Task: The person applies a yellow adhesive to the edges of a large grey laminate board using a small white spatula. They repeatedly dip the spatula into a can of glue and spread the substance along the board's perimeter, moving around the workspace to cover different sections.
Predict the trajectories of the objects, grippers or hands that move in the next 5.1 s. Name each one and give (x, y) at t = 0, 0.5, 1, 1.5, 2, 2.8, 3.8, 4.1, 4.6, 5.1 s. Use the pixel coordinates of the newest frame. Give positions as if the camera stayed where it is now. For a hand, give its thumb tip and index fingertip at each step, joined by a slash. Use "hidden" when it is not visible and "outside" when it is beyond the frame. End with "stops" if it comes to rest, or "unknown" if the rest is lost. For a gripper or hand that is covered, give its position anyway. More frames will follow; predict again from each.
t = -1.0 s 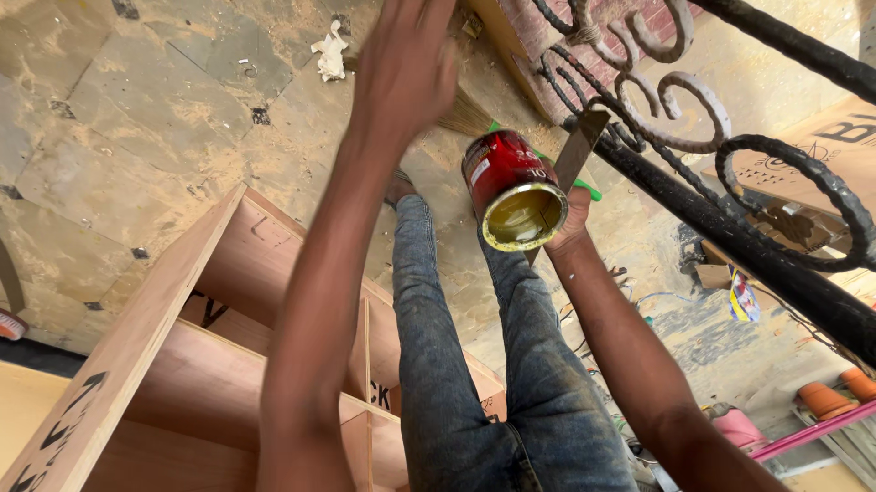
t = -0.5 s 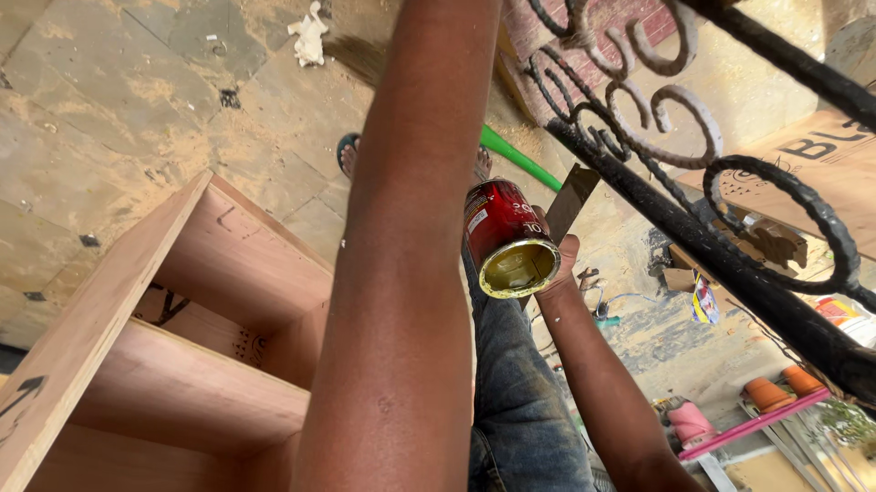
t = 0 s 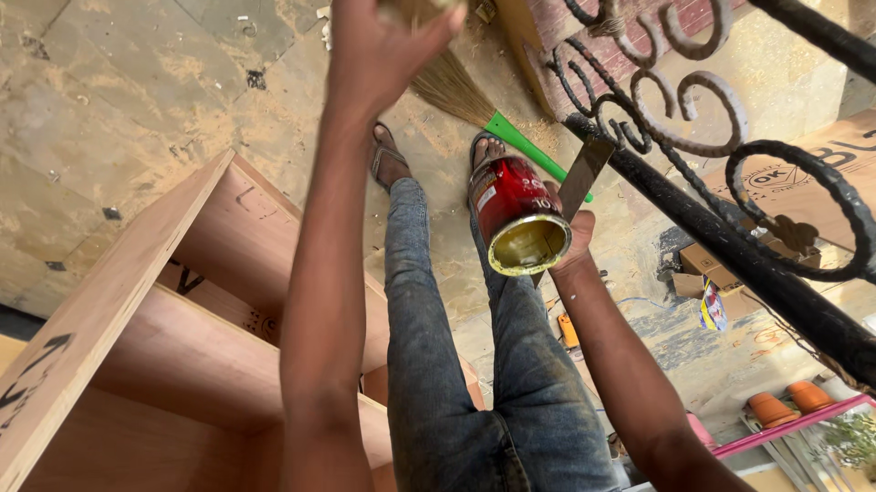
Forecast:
red glue can: (519, 215) (488, 204) (506, 204) (539, 191) (540, 212) (473, 183) (457, 183) (461, 199) (486, 254) (530, 320)
round metal can lid: (427, 8) (369, 189) (286, 275) (328, 248) (349, 339) (501, 240) (460, 228) (461, 232) (490, 263) (534, 320)
flat metal blade: (576, 187) (544, 177) (558, 172) (598, 166) (597, 192) (541, 171) (526, 174) (520, 185) (532, 261) (598, 355)
left hand: (458, 17)/outside (340, 212)/(366, 177) (237, 290)/(282, 199) (346, 259)/(331, 270) (301, 317)/(339, 301) (552, 261)/(494, 228) (511, 259)/(493, 189) (512, 248)/(494, 184) (477, 291)/(512, 217) (520, 339)/(549, 295)
right hand: (569, 215)/(559, 208) (535, 201)/(530, 193) (560, 200)/(526, 171) (602, 207)/(543, 146) (616, 225)/(546, 164) (534, 207)/(522, 199) (517, 203)/(482, 166) (518, 212)/(495, 192) (542, 260)/(530, 256) (606, 348)/(598, 341)

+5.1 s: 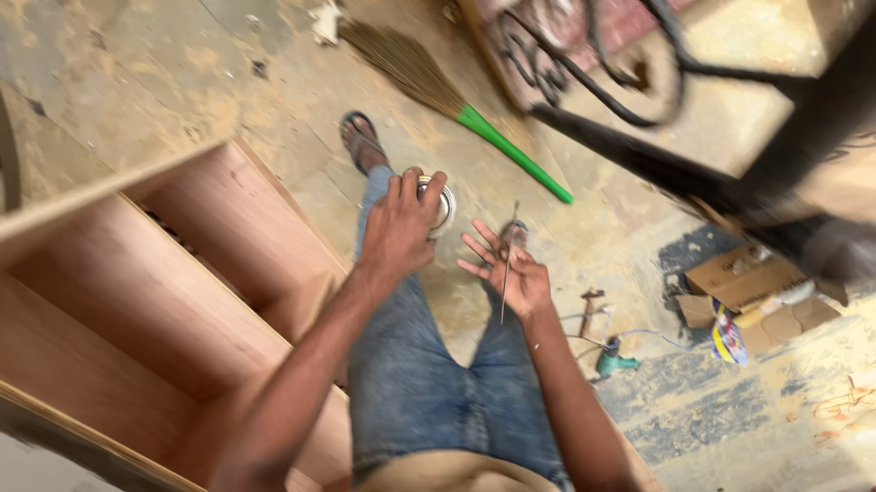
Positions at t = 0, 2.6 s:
left hand: (425, 235)/(443, 174) (439, 265)/(439, 261)
right hand: (516, 256)/(509, 249) (524, 226)/(525, 227)

